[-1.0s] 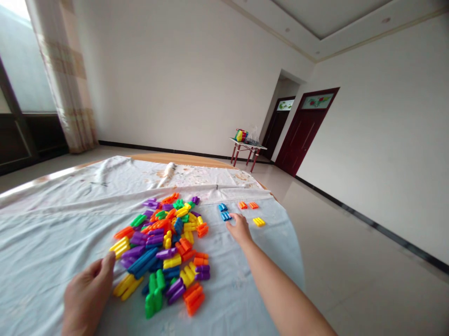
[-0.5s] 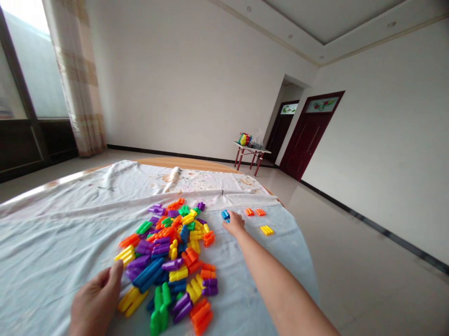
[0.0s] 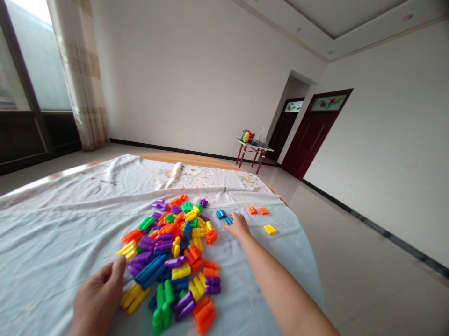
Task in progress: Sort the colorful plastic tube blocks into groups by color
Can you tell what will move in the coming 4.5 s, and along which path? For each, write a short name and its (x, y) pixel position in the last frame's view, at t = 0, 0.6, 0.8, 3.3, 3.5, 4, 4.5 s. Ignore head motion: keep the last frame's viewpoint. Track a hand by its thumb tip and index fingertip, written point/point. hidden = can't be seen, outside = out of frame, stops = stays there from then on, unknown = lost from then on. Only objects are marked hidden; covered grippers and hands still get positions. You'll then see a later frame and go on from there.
blue three-tube block: (229, 221) (234, 213) stops
orange tube block: (212, 237) (212, 237) (212, 237) (217, 246) (219, 240) (226, 210) (221, 210)
right hand: (227, 223)/(230, 214) (234, 215)/(236, 211) (234, 214)/(236, 211) (221, 247)/(221, 242) (224, 244)/(224, 239) (225, 210)/(226, 210) (222, 212)/(223, 213)

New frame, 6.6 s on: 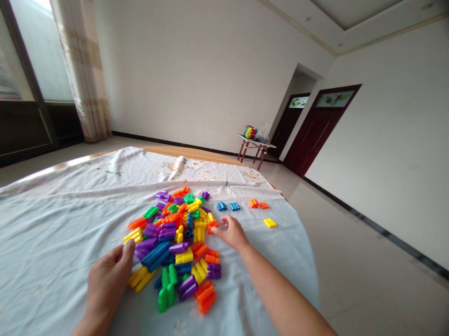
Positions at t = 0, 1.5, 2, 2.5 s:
orange tube block: (213, 226) (230, 225) (257, 197) (254, 199)
right hand: (214, 229)/(220, 221) (229, 229)/(229, 220) (256, 199)/(257, 197) (236, 205)/(235, 200)

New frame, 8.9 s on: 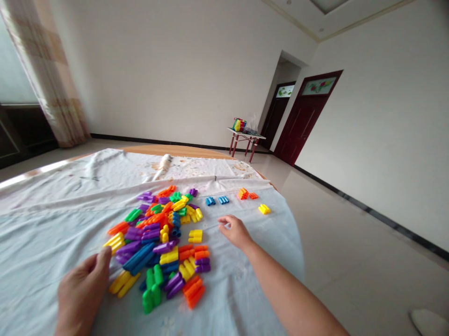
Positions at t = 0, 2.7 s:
right hand: (220, 226)/(217, 221) (218, 232)/(219, 233)

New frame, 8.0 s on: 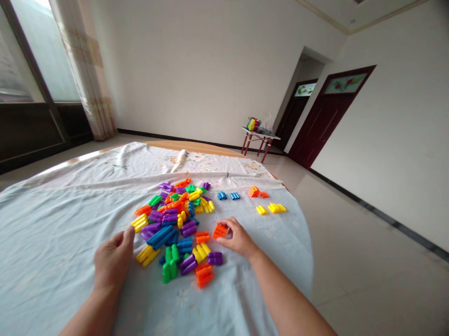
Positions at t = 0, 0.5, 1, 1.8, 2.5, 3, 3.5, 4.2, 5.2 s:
orange tube block: (221, 231) (223, 227) (228, 227) (230, 233) (230, 232) (232, 232) (232, 229) (231, 229) (248, 207)
bunch of mixed-color tube blocks: (175, 225) (175, 225) (175, 225) (175, 225) (180, 223) (187, 227) (193, 225) (188, 226) (188, 226)
right hand: (219, 241)/(216, 224) (228, 231)/(222, 218) (237, 231)/(227, 224) (227, 239)/(226, 230) (225, 236)/(225, 229) (225, 237)/(226, 228) (231, 237)/(225, 222) (231, 235)/(229, 221) (249, 209)/(249, 206)

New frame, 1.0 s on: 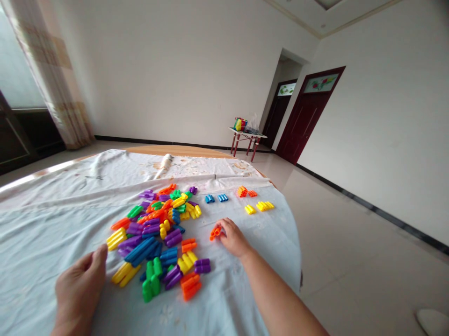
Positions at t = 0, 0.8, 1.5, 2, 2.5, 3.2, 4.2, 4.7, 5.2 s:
orange tube block: (216, 231) (219, 238) (218, 237) (220, 237) (220, 233) (219, 234) (236, 208) (242, 187) (241, 187)
bunch of mixed-color tube blocks: (159, 236) (159, 236) (164, 234) (172, 237) (178, 234) (174, 235) stops
left hand: (106, 251)/(108, 257) (114, 250)/(107, 272) (183, 226)/(180, 218) (174, 227)/(174, 221) (184, 228)/(187, 220) (101, 246)/(114, 242) unknown
right hand: (226, 234)/(215, 229) (216, 244)/(214, 235) (214, 241)/(214, 234) (214, 242)/(214, 233) (219, 242)/(213, 227) (220, 240)/(217, 225) (238, 210)/(238, 207) (245, 187)/(244, 187) (231, 199)/(228, 195)

